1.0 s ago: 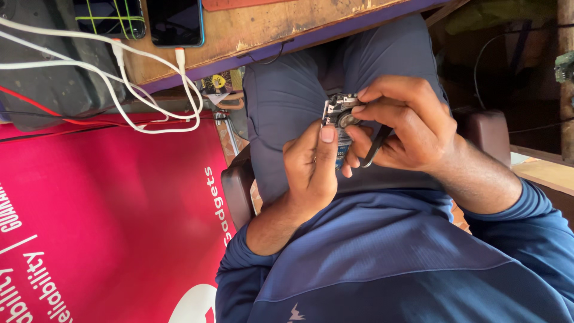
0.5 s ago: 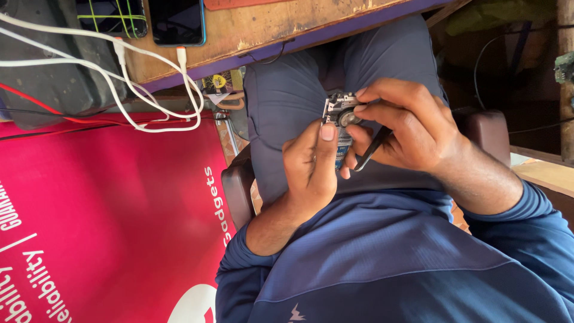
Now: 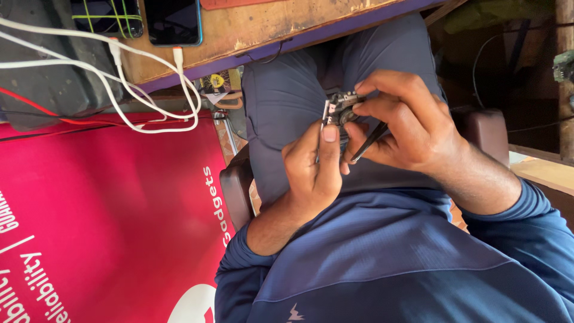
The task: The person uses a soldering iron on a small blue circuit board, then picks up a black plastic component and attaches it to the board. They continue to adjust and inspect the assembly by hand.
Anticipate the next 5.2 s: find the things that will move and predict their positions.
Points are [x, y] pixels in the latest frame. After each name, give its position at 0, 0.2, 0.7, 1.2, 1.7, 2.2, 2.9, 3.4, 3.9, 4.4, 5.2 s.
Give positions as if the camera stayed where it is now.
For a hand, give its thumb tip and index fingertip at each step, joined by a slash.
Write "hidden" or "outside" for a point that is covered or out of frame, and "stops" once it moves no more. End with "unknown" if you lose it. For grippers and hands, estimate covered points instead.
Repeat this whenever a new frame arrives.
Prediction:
blue phone circuit board with black speaker housing: [339, 126] [337, 126] [343, 131] [344, 136] [346, 137] [348, 140] [336, 125] [338, 127] [340, 129] [348, 140] [347, 134]
dark metal tweezers: [370, 142] [375, 138] [399, 112] [407, 104] [408, 101] [406, 104] [384, 136] [383, 132] [377, 163] [416, 120] [411, 116]
left hand: [333, 127]/[350, 134] [340, 130]/[351, 133] [351, 134]/[354, 132] [350, 139]/[356, 138] [345, 137]/[359, 136] [353, 142]/[356, 135] [334, 127]/[352, 121] [339, 129]/[352, 124] [348, 132]/[351, 122] [357, 141]/[361, 133] [347, 133]/[363, 128]
right hand: [341, 121]/[367, 99] [345, 124]/[369, 103] [361, 122]/[363, 101] [366, 129]/[364, 113] [375, 131]/[364, 108] [370, 138]/[373, 116] [353, 122]/[359, 102] [351, 126]/[368, 108] [357, 126]/[370, 127] [370, 132]/[373, 114] [370, 123]/[367, 103]

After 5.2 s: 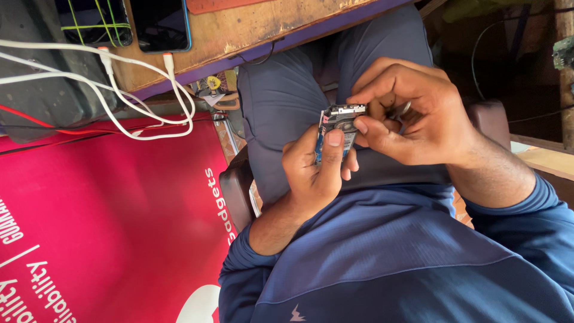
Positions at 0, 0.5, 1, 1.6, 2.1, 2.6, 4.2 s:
dark metal tweezers: [400, 111] [387, 93] [385, 95] [393, 95] [389, 95] [397, 78] hidden
left hand: [337, 132]/[354, 126] [330, 131]/[350, 119] [336, 127]/[354, 120] [322, 120]/[352, 124] [331, 125]/[354, 116] [306, 118]/[361, 124] [334, 130]/[367, 130]
right hand: [360, 120]/[355, 101] [360, 119]/[360, 108] [361, 117]/[365, 111] [369, 112]/[364, 112] [357, 119]/[366, 112] [417, 92]/[364, 81] unknown

